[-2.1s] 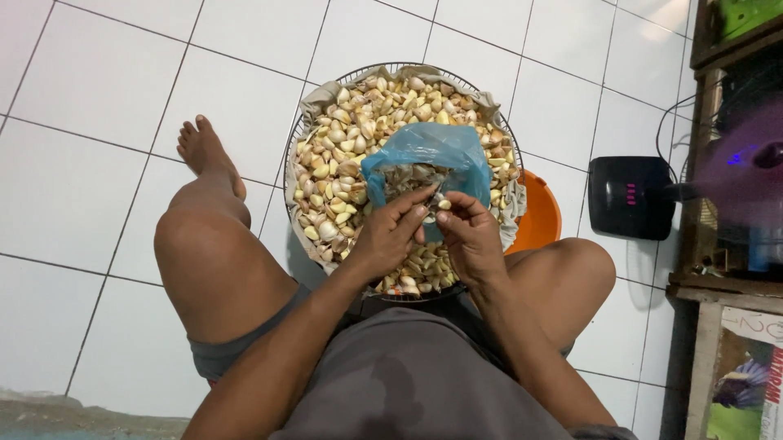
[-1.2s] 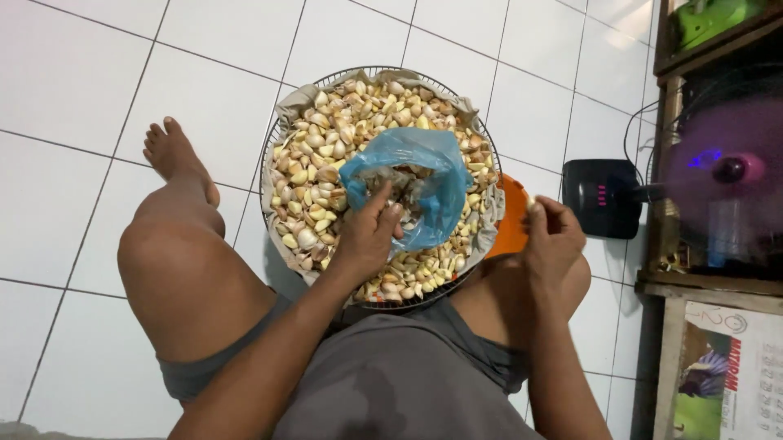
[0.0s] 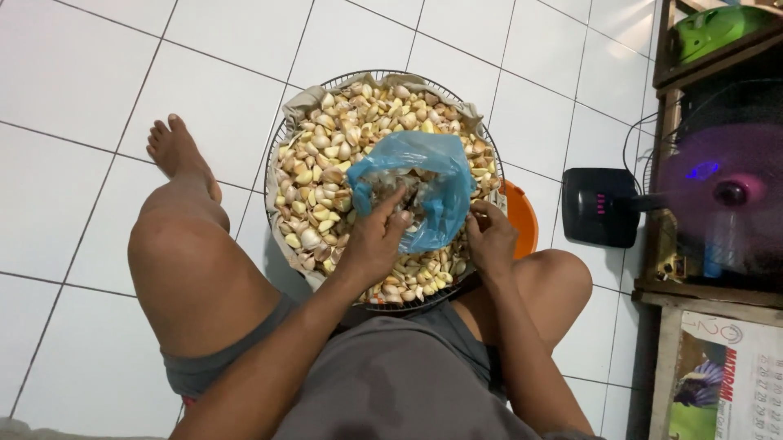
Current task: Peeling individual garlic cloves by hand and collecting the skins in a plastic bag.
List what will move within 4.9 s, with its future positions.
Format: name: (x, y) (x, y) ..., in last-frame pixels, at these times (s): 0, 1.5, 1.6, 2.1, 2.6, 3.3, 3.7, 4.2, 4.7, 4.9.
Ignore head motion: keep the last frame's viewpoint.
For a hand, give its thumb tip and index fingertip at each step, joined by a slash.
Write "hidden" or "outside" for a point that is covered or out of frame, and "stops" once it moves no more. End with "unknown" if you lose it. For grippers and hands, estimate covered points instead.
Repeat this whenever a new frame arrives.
small dark knife: (407, 200) (406, 189) (413, 206) (421, 207) (414, 200) (412, 188) (406, 189) stops
garlic clove: hidden (428, 199) (434, 198) (431, 199) (426, 202) (425, 205) (430, 204) (434, 217) hidden hidden
left hand: (402, 213)/(401, 187) (406, 200)/(402, 171) (415, 212)/(414, 183) (414, 217)/(418, 192) (407, 205)/(414, 182) (402, 199)/(407, 174) (397, 204)/(398, 175) (405, 205)/(411, 184) (403, 205)/(399, 181) (403, 206)/(400, 179)
right hand: (471, 218)/(472, 207) (438, 200)/(437, 194) (435, 200)/(437, 193) (435, 203)/(438, 193) (432, 204)/(433, 191) (425, 208)/(437, 198) (431, 213)/(432, 197) (436, 217)/(443, 189) (512, 225)/(517, 214) (446, 250)/(445, 247)

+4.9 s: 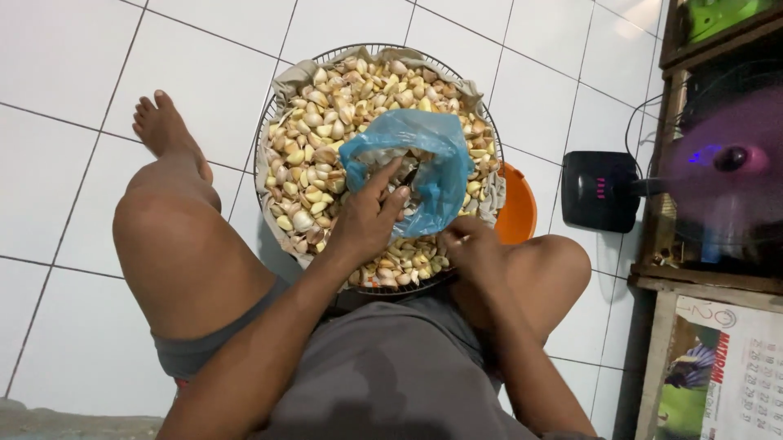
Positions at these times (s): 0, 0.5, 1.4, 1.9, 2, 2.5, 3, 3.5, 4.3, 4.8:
small dark knife: (406, 175) (415, 188) (417, 200) (417, 190) (419, 191) (420, 194) (413, 186) (416, 192) (408, 180) (409, 178)
garlic clove: hidden hidden (425, 186) (423, 184) (424, 185) (428, 184) (430, 186) (428, 186) (465, 195) hidden
left hand: (399, 188)/(397, 159) (405, 198)/(407, 176) (416, 206)/(423, 174) (410, 198)/(419, 181) (410, 199)/(418, 182) (413, 202)/(421, 187) (416, 196)/(412, 171) (412, 198)/(422, 180) (401, 192)/(406, 172) (398, 192)/(401, 171)
right hand: (442, 234)/(442, 231) (401, 263)/(403, 250) (428, 194)/(434, 181) (422, 195)/(431, 188) (426, 196)/(430, 189) (431, 190)/(435, 179) (434, 187)/(438, 183) (436, 190)/(437, 182) (471, 199)/(473, 191) (468, 224)/(468, 209)

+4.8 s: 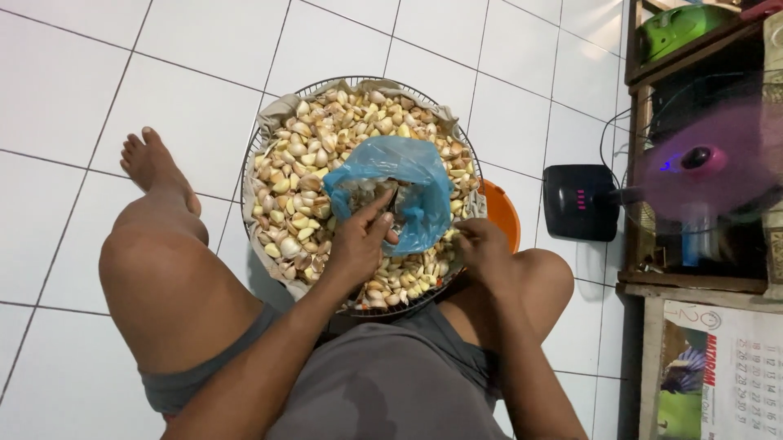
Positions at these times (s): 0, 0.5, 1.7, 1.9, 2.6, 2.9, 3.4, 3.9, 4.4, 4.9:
garlic clove: hidden hidden hidden hidden (451, 215) (410, 197) (409, 198) (403, 203) (410, 201) (417, 204)
right hand: (455, 241)/(454, 227) (436, 223)/(448, 226) (494, 233)/(503, 213) (445, 235)/(444, 225) (445, 217)/(457, 207) (410, 197)/(414, 190) (420, 200)/(413, 192) (411, 202)/(407, 194) (412, 203)/(413, 195) (417, 210)/(413, 203)

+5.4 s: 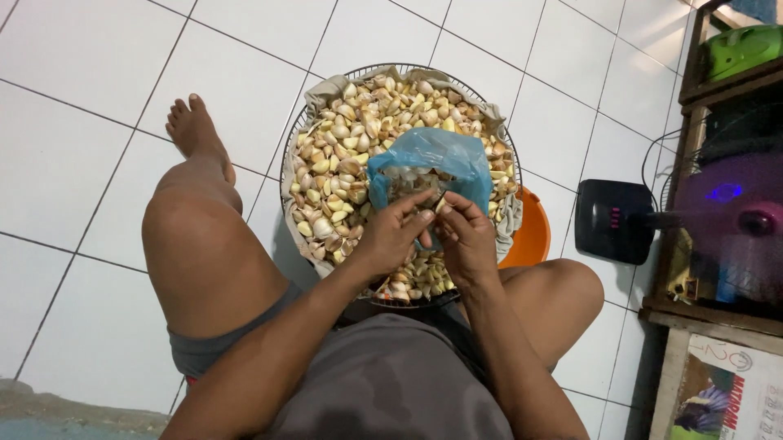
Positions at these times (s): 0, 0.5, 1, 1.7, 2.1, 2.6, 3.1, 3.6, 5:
small dark knife: (432, 204) (431, 208) (408, 199) (422, 192) (422, 197) (420, 200) (438, 209) stops
garlic clove: hidden hidden hidden hidden hidden (481, 237) (449, 205) (445, 200) (443, 206)
left hand: (426, 214)/(429, 193) (424, 214)/(435, 199) (411, 206)/(407, 186) (414, 208)/(419, 184) (412, 208)/(418, 185) (411, 212)/(416, 191) (429, 218)/(441, 200) (426, 215)/(435, 200) (423, 214)/(433, 198)
right hand: (443, 210)/(446, 198) (442, 210)/(461, 184) (452, 214)/(466, 189) (504, 238)/(507, 229) (450, 255)/(461, 245) (484, 242)/(486, 235) (448, 210)/(456, 202) (443, 208)/(450, 200) (442, 215)/(446, 202)

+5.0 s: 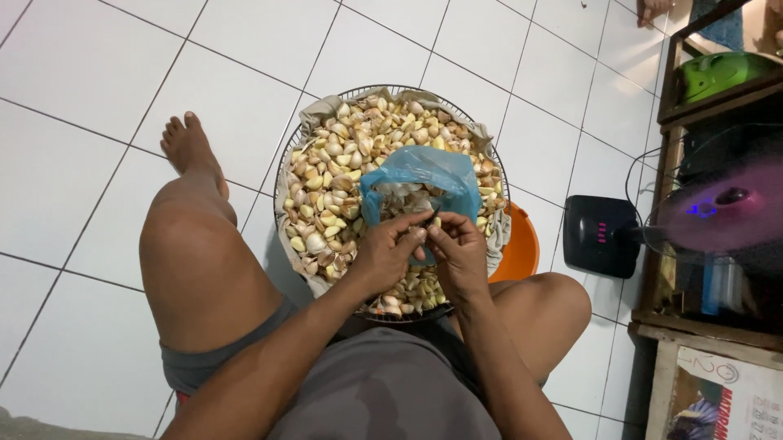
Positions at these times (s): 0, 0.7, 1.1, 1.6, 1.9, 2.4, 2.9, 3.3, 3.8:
small dark knife: (428, 220) (423, 212) (429, 230) (437, 229) (420, 210) (436, 224) (416, 209) stops
garlic clove: (437, 221) (441, 217) (443, 219) (445, 219) (435, 219) (442, 217) (443, 223) (542, 252) hidden
left hand: (417, 229)/(426, 213) (414, 224)/(407, 196) (426, 239)/(433, 210) (430, 240)/(440, 212) (413, 221)/(420, 198) (425, 236)/(429, 211) (407, 219)/(413, 197) (409, 223)/(415, 201) (409, 222)/(408, 209)
right hand: (435, 230)/(439, 217) (448, 217)/(446, 210) (451, 217)/(446, 216) (448, 223)/(445, 224) (444, 222)/(437, 212) (443, 225)/(441, 212) (449, 225)/(447, 209) (539, 258)/(536, 249) (430, 271)/(440, 261)

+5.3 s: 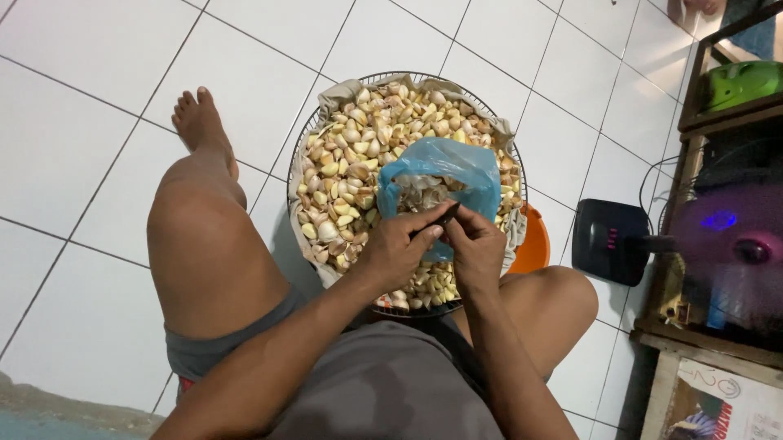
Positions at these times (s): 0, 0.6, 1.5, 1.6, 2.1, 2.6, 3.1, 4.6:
small dark knife: (444, 216) (427, 213) (430, 211) (432, 210) (414, 192) (440, 213) (427, 206) (429, 200)
left hand: (436, 222)/(447, 198) (428, 221)/(430, 195) (425, 219)/(431, 206) (424, 218)/(431, 205) (418, 204)/(411, 177) (433, 224)/(441, 205) (428, 214)/(430, 193) (420, 216)/(423, 195)
right hand: (445, 217)/(450, 202) (449, 217)/(454, 206) (444, 216)/(446, 207) (450, 215)/(447, 208) (459, 212)/(451, 197) (455, 215)/(451, 205) (451, 217)/(451, 203) (460, 255)/(466, 244)

